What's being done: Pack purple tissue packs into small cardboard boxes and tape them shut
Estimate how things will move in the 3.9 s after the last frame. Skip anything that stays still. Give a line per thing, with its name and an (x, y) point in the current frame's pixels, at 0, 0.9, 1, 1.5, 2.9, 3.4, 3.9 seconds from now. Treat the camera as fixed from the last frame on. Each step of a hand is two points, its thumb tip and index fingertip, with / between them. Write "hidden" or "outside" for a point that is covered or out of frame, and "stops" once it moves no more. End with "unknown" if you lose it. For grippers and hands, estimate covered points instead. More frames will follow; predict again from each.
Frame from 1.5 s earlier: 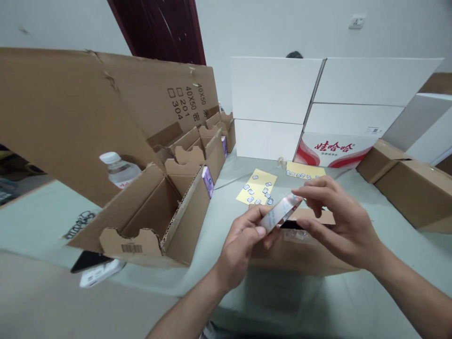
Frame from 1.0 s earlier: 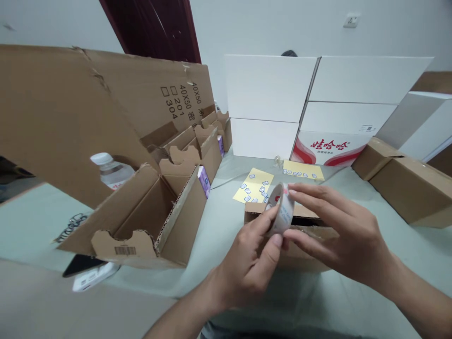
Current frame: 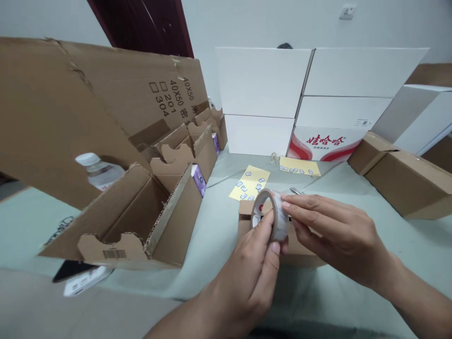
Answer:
clear tape roll: (270, 217) (266, 210) (266, 210) (266, 209) (274, 194) (264, 197) (266, 198)
small cardboard box: (291, 240) (291, 240) (291, 240) (291, 240) (291, 240) (285, 228) (279, 231)
left hand: (279, 239)/(282, 199) (277, 238)/(280, 202) (276, 238)/(279, 203) (272, 242)/(284, 207) (259, 202)/(264, 203) (251, 192)/(252, 188) (253, 194)/(256, 188)
right hand: (294, 222)/(277, 214) (298, 226)/(285, 226) (300, 230)/(286, 231) (313, 198)/(311, 205) (300, 204)/(305, 209) (319, 224)/(314, 232) (312, 231)/(294, 223)

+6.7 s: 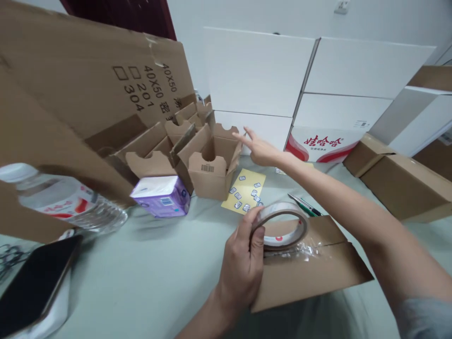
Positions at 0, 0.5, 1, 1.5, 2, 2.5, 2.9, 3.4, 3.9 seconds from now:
clear tape roll: (280, 227) (277, 227) (264, 224) (269, 222) (268, 224) (266, 225) (265, 230) (238, 212) (220, 241)
small cardboard box: (307, 262) (284, 272) (277, 270) (298, 267) stops
green utility knife: (305, 205) (305, 205) (305, 205) (313, 209) (321, 234) (340, 295) (337, 304) (345, 275) (309, 210)
left hand: (259, 227)/(263, 209) (259, 225)/(259, 209) (258, 212)/(250, 207) (256, 231)/(262, 218) (250, 232)/(259, 221) (248, 235)/(257, 228) (246, 237)/(258, 232) (213, 215)/(225, 218) (216, 220)/(216, 228)
right hand: (257, 155)/(234, 136) (330, 279)/(306, 252) (311, 308)/(279, 246) (322, 214)/(319, 207) unknown

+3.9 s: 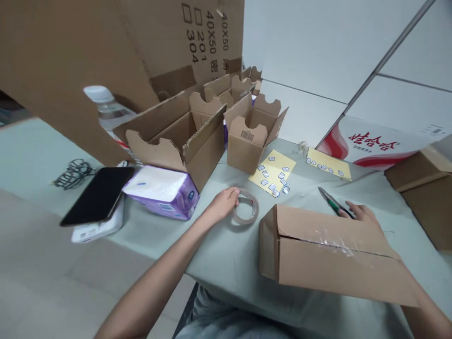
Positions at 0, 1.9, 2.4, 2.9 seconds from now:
clear tape roll: (242, 207) (265, 203) stops
green utility knife: (337, 205) (402, 216) stops
small blue and white sticker: hidden (287, 190) (292, 193) (371, 241)
right hand: (344, 209)/(345, 206) (287, 183)/(287, 185) (291, 190)/(291, 187) (371, 221)/(357, 238)

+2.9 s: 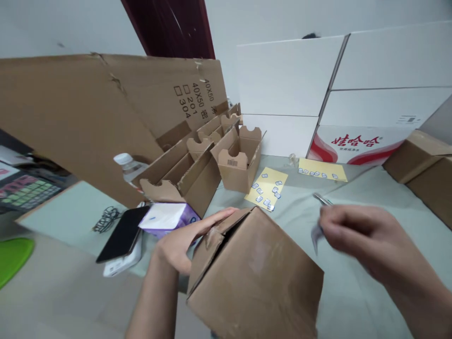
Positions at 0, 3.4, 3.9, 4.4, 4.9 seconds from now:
right hand: (309, 220)/(311, 237) (340, 175)/(342, 174) (343, 184)/(346, 181) (345, 183)/(348, 182) (348, 180)/(351, 178)

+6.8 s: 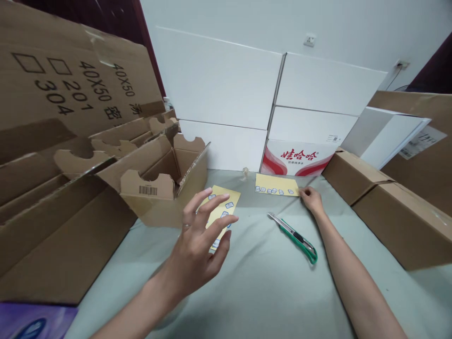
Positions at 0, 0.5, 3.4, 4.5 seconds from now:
small cardboard box: (159, 182) (159, 182) (297, 324) (268, 277)
left hand: (223, 228)/(236, 223) (208, 211)/(208, 184) unknown
right hand: (302, 189)/(304, 186) (318, 185)/(322, 183) unknown

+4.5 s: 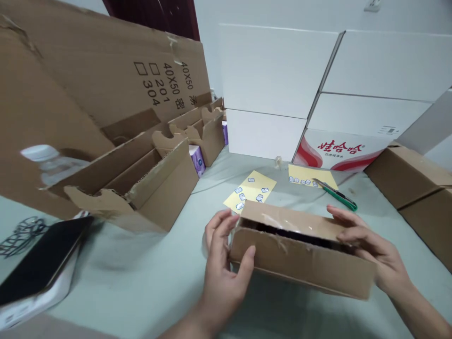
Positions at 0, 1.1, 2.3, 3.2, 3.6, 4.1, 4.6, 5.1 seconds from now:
clear tape roll: hidden (230, 222) (307, 231) (293, 210) (290, 224) (288, 225) (296, 213) (273, 207)
small cardboard box: (300, 247) (304, 250) (316, 261) (316, 261) (316, 261) (316, 261) (316, 261) (300, 253)
left hand: (248, 243)/(241, 219) (223, 241)/(228, 236) (311, 254)/(326, 236) (293, 247)/(322, 216) (280, 224)/(257, 182) (278, 205)/(278, 216) (286, 205)/(288, 203) (264, 178)/(264, 198)
right hand: (348, 243)/(338, 240) (345, 249)/(336, 240) (335, 223)/(322, 210) (310, 259)/(327, 257) (323, 242)/(330, 247) (340, 232)/(333, 233) (340, 221)/(335, 230) (340, 237)/(332, 242)

